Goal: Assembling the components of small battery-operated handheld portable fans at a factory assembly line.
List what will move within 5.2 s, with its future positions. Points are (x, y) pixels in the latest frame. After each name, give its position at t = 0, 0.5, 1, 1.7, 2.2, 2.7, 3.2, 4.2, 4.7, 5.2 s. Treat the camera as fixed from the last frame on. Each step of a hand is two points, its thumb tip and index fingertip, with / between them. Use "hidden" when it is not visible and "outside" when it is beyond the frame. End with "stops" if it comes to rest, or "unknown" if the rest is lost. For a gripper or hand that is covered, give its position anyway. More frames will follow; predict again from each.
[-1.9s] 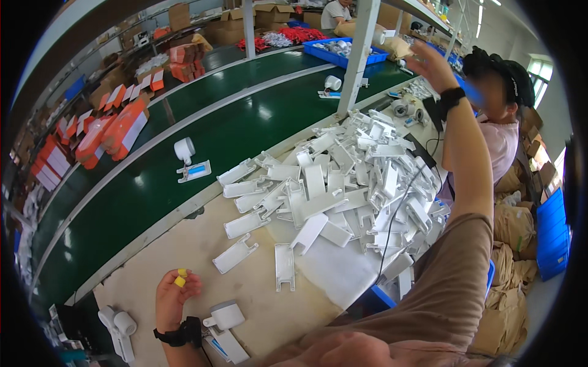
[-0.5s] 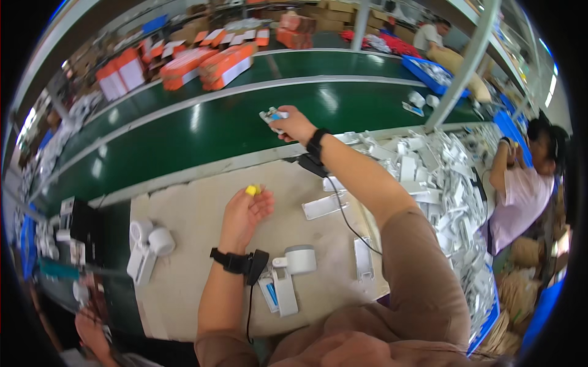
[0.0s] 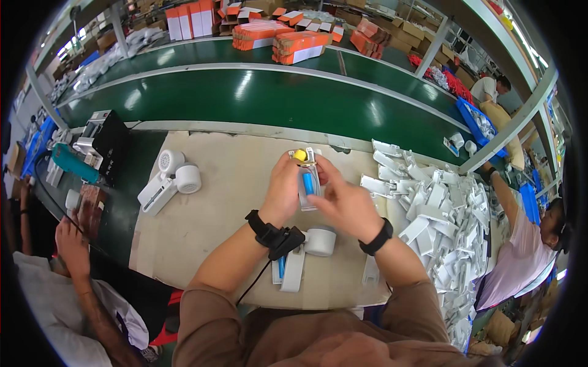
white handheld fan with blue battery: (309, 180) (320, 197) (327, 195) (328, 198) (329, 197) (322, 191) (326, 195) (329, 195) (333, 202) (333, 207)
left hand: (296, 156)/(309, 156) (320, 167)/(326, 172) (313, 170)/(333, 168) (322, 180)/(332, 165) (325, 172)/(341, 171) (316, 163)/(335, 164) (319, 169)/(338, 164) (323, 174)/(335, 157) (329, 182)/(341, 162) (331, 186)/(345, 169)
right hand: (315, 204)/(327, 157) (335, 191)/(334, 179) (341, 191)/(338, 181) (338, 190)/(339, 179) (348, 217)/(341, 163) (359, 213)/(367, 180) (370, 207)/(372, 195) (344, 195)/(344, 189) (349, 200)/(350, 197) (347, 203)/(347, 200)

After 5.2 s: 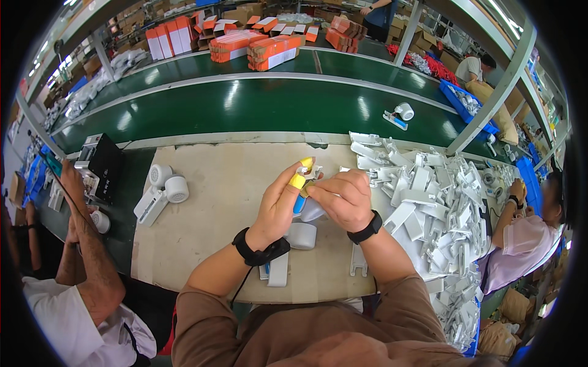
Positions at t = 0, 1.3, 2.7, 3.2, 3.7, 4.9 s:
white handheld fan with blue battery: (300, 199) (301, 198) (302, 195) (301, 193) (297, 191) (311, 186)
left hand: (296, 179)/(311, 161) (295, 177)/(310, 163) (294, 180)/(310, 163) (297, 176)/(306, 160) (295, 169)/(308, 161) (315, 200)/(310, 193)
right hand: (318, 194)/(314, 190) (320, 191)/(312, 185) (320, 191)/(313, 179) (319, 185)/(323, 150) (357, 176)/(354, 143) (333, 184)/(312, 154)

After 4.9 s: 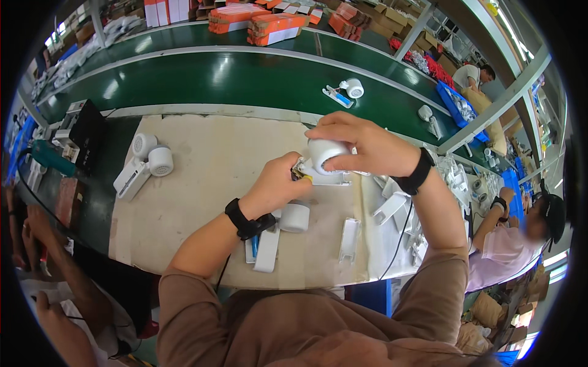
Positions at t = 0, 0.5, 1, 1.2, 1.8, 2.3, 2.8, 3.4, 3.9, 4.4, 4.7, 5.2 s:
white handheld fan with blue battery: (308, 168) (289, 167) (259, 134) (266, 119) (275, 130) (273, 125) (269, 127) (273, 132) (267, 136) (289, 141) (262, 148) (163, 182)
white handheld fan with blue battery: (339, 95) (339, 95) (339, 95) (339, 95) (339, 95) (339, 95) (339, 95) (339, 95) (339, 95) (339, 95) (339, 95) (268, 85)
white plastic handle cover: (331, 179) (331, 179) (324, 157) (317, 166) (305, 165) (297, 180) (306, 172) (301, 147) (284, 144) (309, 153) (266, 165) (198, 180)
left hand: (309, 183)/(304, 175) (294, 146)/(303, 152) (245, 111)/(256, 104) (247, 112)/(253, 101) (258, 128)/(265, 120) (250, 122)/(259, 117) (248, 125)/(258, 120) (254, 132)/(262, 124) (265, 133)/(269, 122) (271, 135)/(282, 120) (261, 141)/(264, 133) (168, 183)/(165, 160)
right hand: (333, 168)/(314, 135) (337, 133)/(326, 114) (326, 174)/(319, 149) (329, 206)/(321, 189) (311, 156)/(303, 136) (304, 193)/(298, 166) (307, 174)/(305, 154) (306, 161)/(307, 127) (286, 154)/(286, 123) (322, 162)/(334, 170) (284, 190)/(278, 182) (270, 96)/(279, 86)

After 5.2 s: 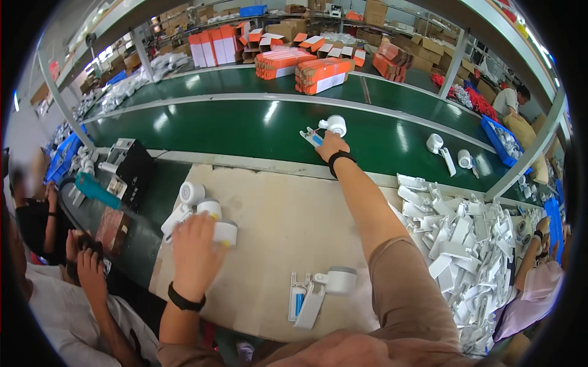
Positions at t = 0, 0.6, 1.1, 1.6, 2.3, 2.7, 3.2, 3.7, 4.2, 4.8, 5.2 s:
white handheld fan with blue battery: (210, 234) (195, 235) stops
white handheld fan with blue battery: (316, 139) (332, 218) (327, 265) (326, 266) (342, 251) (348, 245) (316, 224) (330, 211) (326, 217) (342, 237) (296, 238)
white plastic handle cover: (245, 240) (187, 241) stops
white plastic handle cover: (389, 304) (389, 304) (389, 304) (389, 304) (389, 304) (389, 304) (394, 285) (355, 242) (339, 227) (355, 253) (291, 259)
left hand: (215, 238)/(213, 217) (310, 186)/(323, 183) (325, 207)/(345, 210) (347, 236)/(349, 234) (345, 250)/(338, 238) (343, 240)/(342, 236) (310, 192)/(321, 189) (310, 195)/(321, 186) (320, 206)/(329, 196) (333, 234)/(338, 203) (300, 238)/(296, 222)
right hand: (319, 147)/(327, 137) (327, 227)/(335, 217) (358, 263)/(357, 221) (390, 218)/(388, 204) (378, 248)/(362, 206) (367, 238)/(357, 197) (393, 312)/(373, 310) (354, 250)/(357, 212) (331, 228)/(337, 191) (374, 253)/(381, 249) (345, 261)/(343, 239)

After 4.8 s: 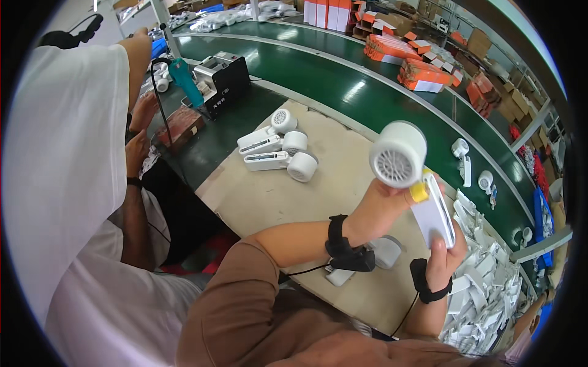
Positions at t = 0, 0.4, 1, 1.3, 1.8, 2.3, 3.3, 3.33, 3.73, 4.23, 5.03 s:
white handheld fan with blue battery: (426, 200) (379, 191) (292, 170) stops
white handheld fan with blue battery: (367, 256) (367, 256) (382, 230) (409, 226) (405, 229) (413, 220) (410, 194) (405, 192) (408, 173) (401, 179) (403, 191)
white plastic handle cover: (432, 217) (369, 207) (282, 172) stops
white plastic handle cover: (340, 275) (340, 275) (340, 275) (340, 275) (340, 275) (340, 275) (340, 275) (343, 258) (368, 262) (406, 223) (408, 203)
left hand: (423, 193)/(430, 174) (382, 195)/(381, 181) (352, 213)/(353, 201) (398, 213)/(406, 203) (409, 222)/(413, 225) (401, 230)/(403, 221) (408, 162)/(414, 161) (403, 165)/(409, 164) (391, 160)/(398, 153) (386, 167)/(394, 160) (394, 184)/(400, 173)
right hand: (436, 231)/(436, 235) (403, 234)/(406, 217) (395, 251)/(411, 214) (417, 237)/(437, 203) (445, 233)/(454, 225) (437, 243)/(448, 221) (361, 255)/(374, 233) (355, 257)/(367, 234) (369, 256)/(370, 245) (400, 237)/(414, 212) (399, 211)/(419, 183)

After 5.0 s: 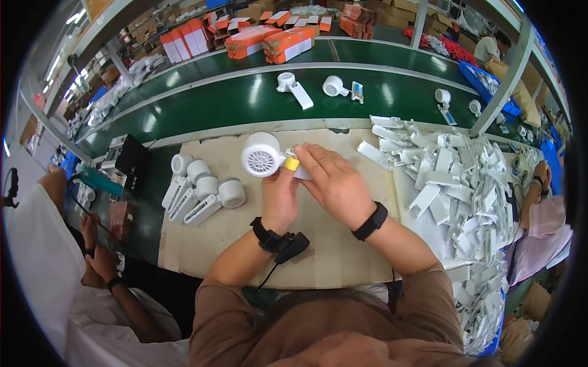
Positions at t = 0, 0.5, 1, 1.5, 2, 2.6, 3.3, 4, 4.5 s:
white handheld fan with blue battery: (291, 164) (288, 161) (275, 162) (245, 220) (208, 203) stops
white handheld fan with blue battery: (297, 90) (297, 90) (297, 90) (297, 90) (271, 93) (292, 156) (314, 204) (323, 190) (327, 202)
white plastic handle cover: (305, 170) (302, 172) (286, 169) hidden hidden (199, 209) stops
left hand: (289, 161)/(292, 147) (267, 157)/(280, 143) (262, 155)/(278, 147) (249, 224)/(246, 213) (211, 209)/(206, 193) (277, 152)/(295, 151) (320, 183)/(328, 182) (325, 200)/(321, 192) (335, 213)/(330, 210)
right hand: (309, 180)/(304, 146) (315, 179)/(327, 174) (295, 194)/(314, 183) (327, 197)/(324, 187) (271, 105)/(280, 93) (313, 174)/(297, 158) (366, 182)/(363, 159) (362, 194)/(349, 158) (354, 199)/(339, 170)

